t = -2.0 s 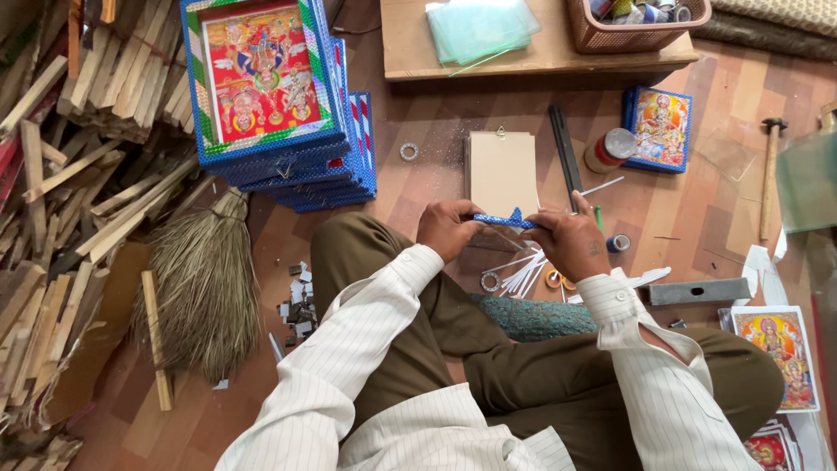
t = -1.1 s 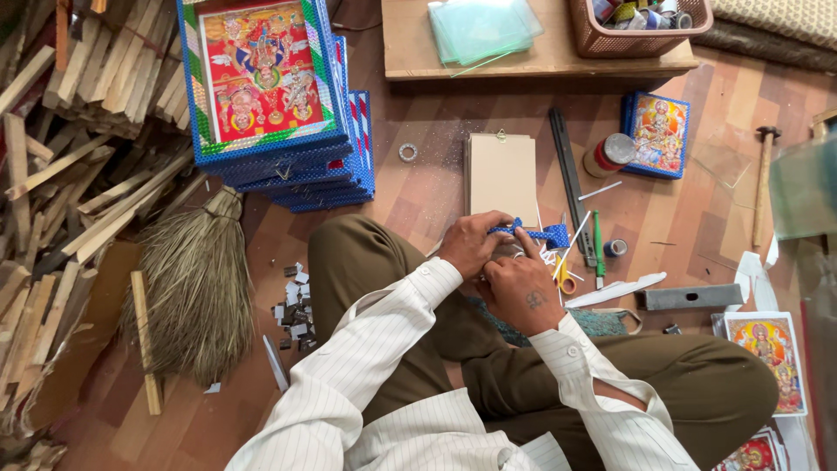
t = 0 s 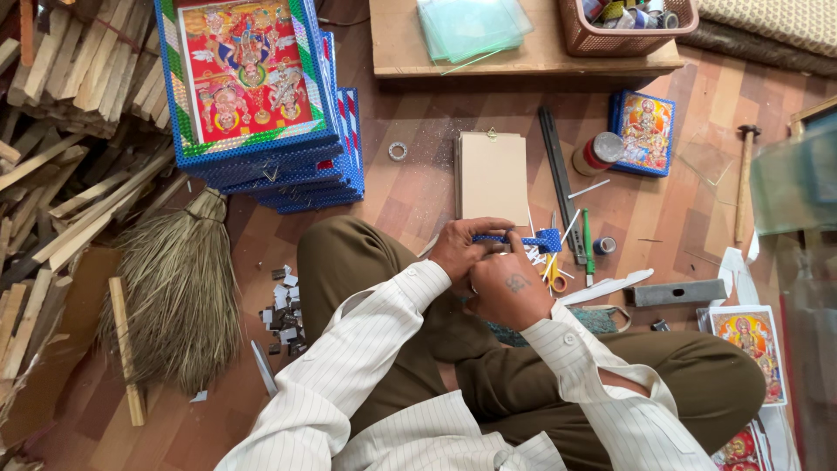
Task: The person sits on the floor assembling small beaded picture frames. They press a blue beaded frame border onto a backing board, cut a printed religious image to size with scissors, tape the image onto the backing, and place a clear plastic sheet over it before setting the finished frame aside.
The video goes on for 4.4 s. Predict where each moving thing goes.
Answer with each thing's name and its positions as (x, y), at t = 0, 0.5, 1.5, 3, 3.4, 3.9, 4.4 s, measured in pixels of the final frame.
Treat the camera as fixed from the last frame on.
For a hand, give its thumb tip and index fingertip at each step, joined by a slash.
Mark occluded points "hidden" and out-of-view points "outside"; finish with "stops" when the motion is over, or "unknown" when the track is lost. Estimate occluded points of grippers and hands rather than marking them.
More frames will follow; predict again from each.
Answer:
small blue-bordered picture frame: (500, 243) (500, 241) (501, 244) (510, 238) (502, 234) (512, 230) (521, 234)
left hand: (494, 247)/(509, 225) (494, 239)/(513, 222) (509, 231)/(503, 235) (508, 227)/(498, 231) (495, 226)/(497, 220) (498, 221)/(500, 219) (510, 229)/(505, 230)
right hand: (473, 309)/(483, 299) (475, 289)/(484, 286) (517, 250)/(513, 231) (512, 245)/(510, 234) (507, 228)/(511, 226) (531, 232)/(525, 219) (548, 229)/(549, 205)

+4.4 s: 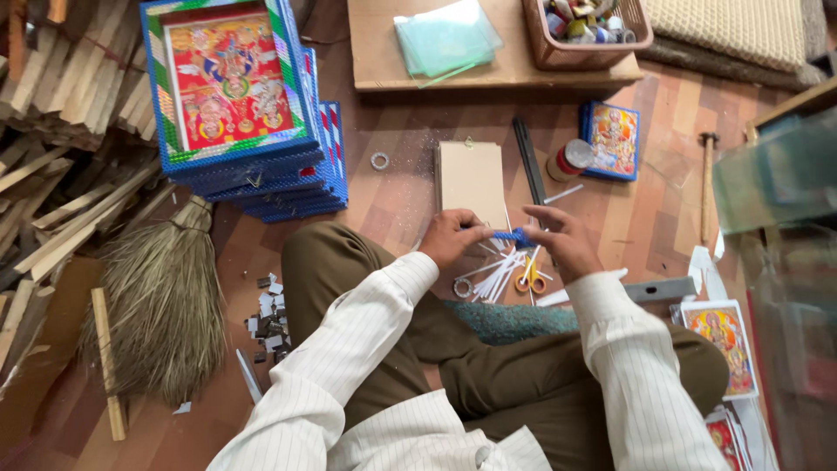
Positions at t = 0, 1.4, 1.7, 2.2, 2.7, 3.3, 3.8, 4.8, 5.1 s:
small blue-bordered picture frame: (500, 237) (473, 209) (469, 209) (466, 207) (471, 206) stops
roll of shiny blue tape: (523, 237) (493, 265) (485, 264) (472, 258) hidden hidden hidden hidden hidden
left hand: (489, 232)/(484, 234) (485, 300)/(493, 277) (482, 287)/(483, 276) (475, 270)/(468, 268) (423, 232)/(405, 230) (483, 338)/(484, 333) (489, 335)/(496, 328) (428, 227)/(420, 216) (430, 226)/(420, 216)
right hand: (525, 231)/(526, 209) (504, 239)/(502, 233) (495, 233)/(493, 235) (494, 235)/(493, 230) (501, 231)/(500, 230) (507, 231)/(508, 229) (512, 225)/(515, 221) (510, 225)/(513, 221) (504, 248)/(510, 230)

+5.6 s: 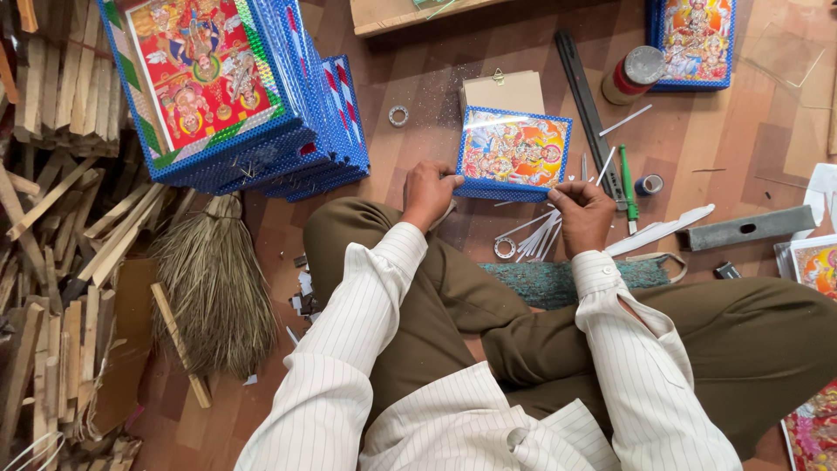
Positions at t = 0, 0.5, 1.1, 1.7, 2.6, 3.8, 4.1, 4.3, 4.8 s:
small blue-bordered picture frame: (514, 153) (513, 153) (512, 153) (522, 156) (545, 147) (517, 145) (518, 144) (526, 143) (527, 126)
roll of shiny blue tape: hidden hidden hidden hidden (512, 224) (587, 160) (589, 156) (590, 159) (594, 138)
left hand: (461, 179)/(454, 174) (459, 178)/(452, 174) (458, 177)/(450, 175) (469, 196)/(468, 199) (497, 197)/(495, 197) (475, 123)/(476, 128) (478, 118)/(477, 129) (489, 120)/(478, 129) (486, 100)/(479, 115)
right hand: (549, 188)/(555, 184) (548, 188)/(555, 182) (548, 187)/(556, 181) (551, 171)/(591, 165) (522, 194)/(530, 182) (562, 138)/(566, 144) (565, 129)/(569, 140) (566, 131)/(570, 141) (567, 113)/(575, 124)

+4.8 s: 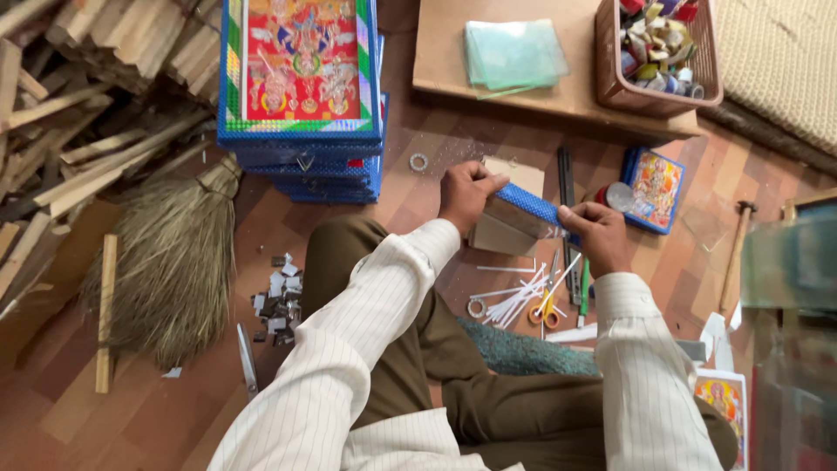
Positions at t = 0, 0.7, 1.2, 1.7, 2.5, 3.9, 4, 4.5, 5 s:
small blue-bordered picture frame: (526, 211) (518, 208) (515, 204) (526, 208) (531, 212) (508, 210) (503, 207) (518, 211) (520, 222)
left hand: (502, 178)/(491, 187) (512, 179)/(497, 188) (509, 180)/(495, 188) (506, 181)/(492, 187) (522, 203)/(526, 188) (558, 229)/(555, 229) (552, 225)/(549, 223) (486, 193)/(486, 184) (484, 221)/(478, 213)
right hand: (560, 212)/(562, 223) (530, 190)/(540, 203) (528, 204)/(535, 174) (544, 224)/(541, 203) (534, 216)/(534, 197) (580, 222)/(575, 219) (577, 219)/(588, 219) (578, 215)/(586, 216) (615, 254)/(600, 255)

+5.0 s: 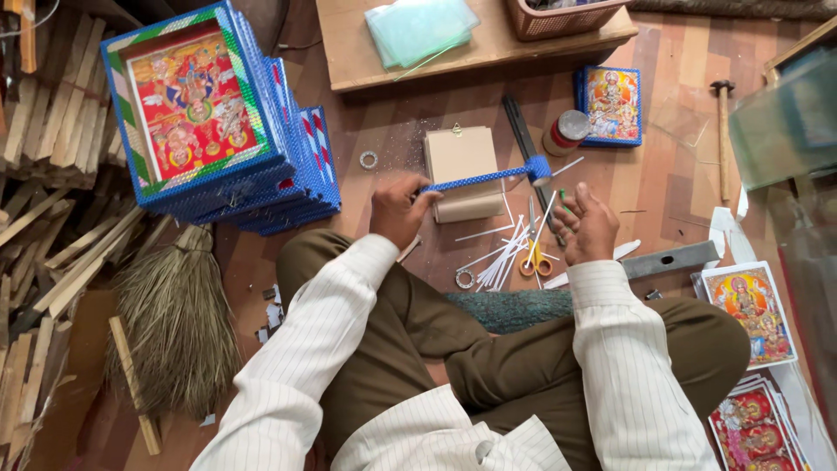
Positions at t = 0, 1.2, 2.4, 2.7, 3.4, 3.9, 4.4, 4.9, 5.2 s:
small blue-bordered picture frame: (473, 184) (452, 343) (448, 355) (453, 357) (456, 359) (456, 363) (453, 362) stops
roll of shiny blue tape: (538, 169) (460, 270) (431, 282) (430, 285) (427, 286) (427, 287) (425, 292) (421, 297) (421, 298)
thin white strip: hidden hidden (523, 282) (495, 299) hidden hidden (493, 307) stops
left hand: (439, 195)/(430, 189) (455, 261)/(462, 261) (428, 281)/(434, 274) (426, 283)/(434, 276) (422, 283)/(432, 277) (424, 284)/(429, 277) (416, 286)/(430, 283) (408, 294)/(426, 287) (404, 294)/(423, 288)
right hand: (584, 182)/(575, 188) (459, 353)/(460, 334) (496, 280)/(497, 279) (473, 299)/(469, 297) (472, 291)/(470, 296) (461, 302)/(455, 300) (472, 307)/(467, 303) (463, 315)/(456, 314) (468, 309)/(463, 311)

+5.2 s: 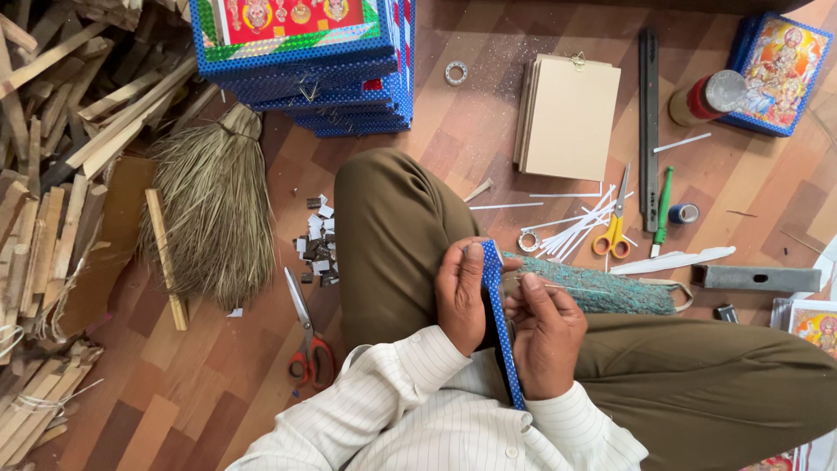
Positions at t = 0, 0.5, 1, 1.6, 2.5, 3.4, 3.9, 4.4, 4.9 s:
small blue-bordered picture frame: (500, 335) (517, 353) (524, 361) (527, 345) (536, 356) (554, 379) (558, 362) (556, 368) (564, 375)
roll of shiny blue tape: (485, 255) (491, 259) (503, 253) (467, 208) (377, 225) stops
left hand: (471, 249)/(490, 245) (486, 257)/(498, 249) (499, 252)/(505, 240) (476, 219)/(458, 198) (520, 340)/(530, 329) (553, 362)/(558, 339) (573, 339)/(566, 319) (570, 338)/(562, 323) (580, 353)/(572, 337)
right hand: (535, 282)/(527, 281) (620, 251)/(606, 252) (518, 319)/(530, 296) (528, 320)/(541, 296) (537, 365)/(561, 346) (596, 370)/(583, 342) (626, 360)/(611, 334) (596, 339)/(591, 331) (610, 346)/(603, 345)

